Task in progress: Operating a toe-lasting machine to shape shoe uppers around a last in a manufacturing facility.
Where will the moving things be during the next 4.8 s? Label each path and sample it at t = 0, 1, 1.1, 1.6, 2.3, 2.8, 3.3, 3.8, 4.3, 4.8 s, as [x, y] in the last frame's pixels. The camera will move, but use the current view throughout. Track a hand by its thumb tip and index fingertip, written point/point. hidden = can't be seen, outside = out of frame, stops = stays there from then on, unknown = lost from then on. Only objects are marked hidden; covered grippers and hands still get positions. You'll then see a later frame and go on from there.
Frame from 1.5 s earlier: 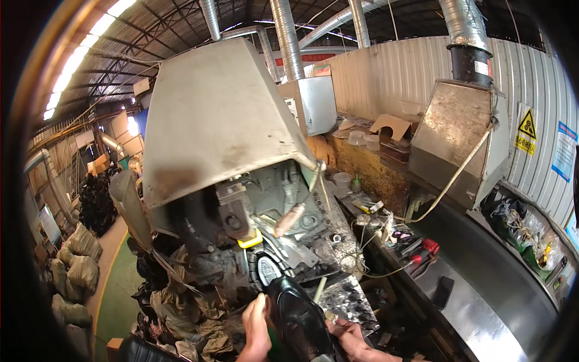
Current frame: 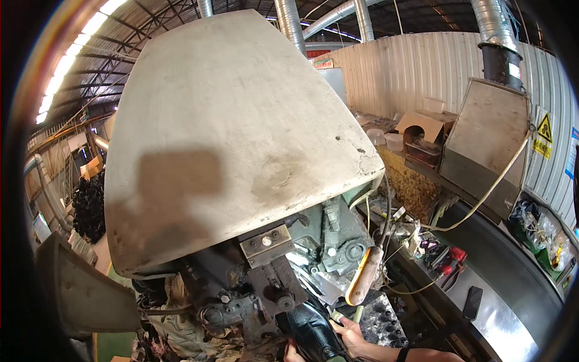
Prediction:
left hand: [291, 342]/[304, 334] outside outside outside [436, 339]/[431, 324] [511, 323]/[509, 311] [525, 318]/[523, 310] [523, 318]/[519, 312] [533, 311]/[529, 306] [532, 321]/[528, 318]
right hand: [330, 322]/[328, 316] [394, 319]/[409, 307] [380, 324]/[398, 311] [420, 356]/[421, 353] unknown

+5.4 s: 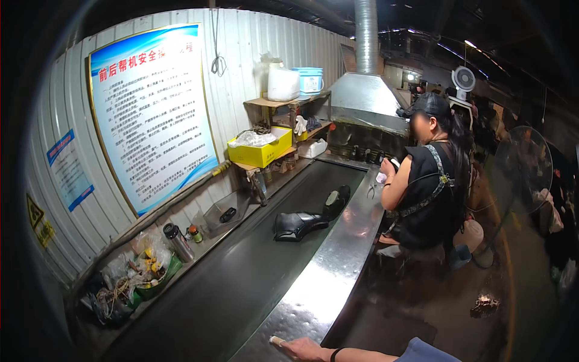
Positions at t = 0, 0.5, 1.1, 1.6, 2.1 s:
black leather shoe on a green last: hidden hidden hidden [263, 349] [266, 244]
right hand: [289, 353]/[278, 343] [283, 353]/[277, 344] outside [254, 317]/[248, 298] [281, 272]/[283, 259]

